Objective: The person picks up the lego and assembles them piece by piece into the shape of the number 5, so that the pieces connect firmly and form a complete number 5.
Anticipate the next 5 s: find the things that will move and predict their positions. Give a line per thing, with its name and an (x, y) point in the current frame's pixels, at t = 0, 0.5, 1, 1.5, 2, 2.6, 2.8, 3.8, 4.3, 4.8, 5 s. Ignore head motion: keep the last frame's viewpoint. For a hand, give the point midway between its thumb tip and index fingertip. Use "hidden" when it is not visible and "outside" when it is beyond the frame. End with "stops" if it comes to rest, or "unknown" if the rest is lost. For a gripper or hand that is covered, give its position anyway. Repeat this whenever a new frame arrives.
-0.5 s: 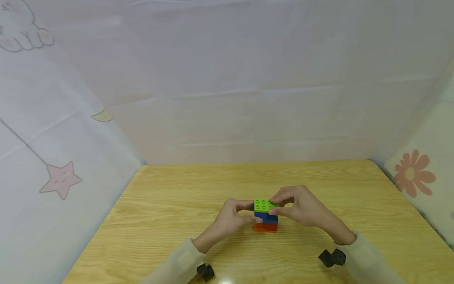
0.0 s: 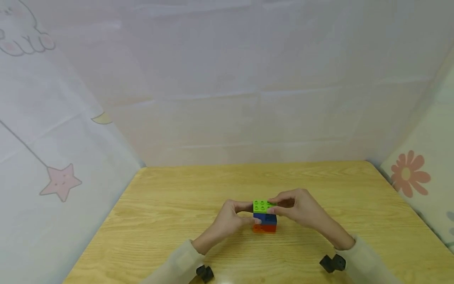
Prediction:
lime green flat lego plate: (265, 207) (265, 207) (265, 207) (266, 206) (266, 206) (266, 207) (266, 207) (265, 202) (259, 189) (256, 181) (255, 178)
blue, red and orange lego assembly: (265, 220) (265, 220) (265, 220) (265, 220) (265, 220) (265, 221) (266, 222) (265, 219) (261, 210) (258, 202) (258, 198)
left hand: (256, 212) (256, 212) (256, 213) (256, 212) (257, 212) (256, 214) (256, 213) (253, 210) (247, 198) (243, 189) (243, 187)
right hand: (263, 206) (262, 207) (261, 206) (262, 206) (264, 209) (265, 219) (265, 221) (264, 218) (262, 208) (260, 201) (259, 199)

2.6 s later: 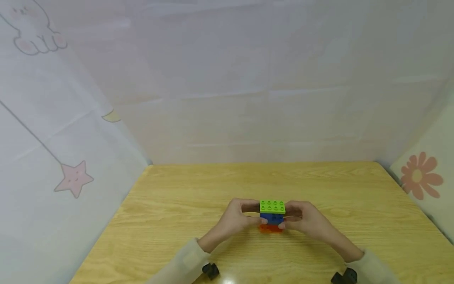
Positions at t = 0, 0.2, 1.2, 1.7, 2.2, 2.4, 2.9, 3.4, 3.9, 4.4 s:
lime green flat lego plate: (272, 207) (273, 207) (271, 202) (265, 189) (263, 181) (262, 178) (259, 178) (258, 181) (258, 180) (257, 184)
blue, red and orange lego assembly: (272, 221) (272, 221) (271, 219) (267, 210) (265, 201) (264, 198) (261, 195) stops
left hand: (262, 213) (262, 213) (260, 209) (254, 197) (249, 189) (249, 186) (247, 186) (247, 188) (246, 187) (246, 191)
right hand: (272, 218) (272, 220) (271, 218) (269, 208) (266, 201) (266, 198) (263, 196) stops

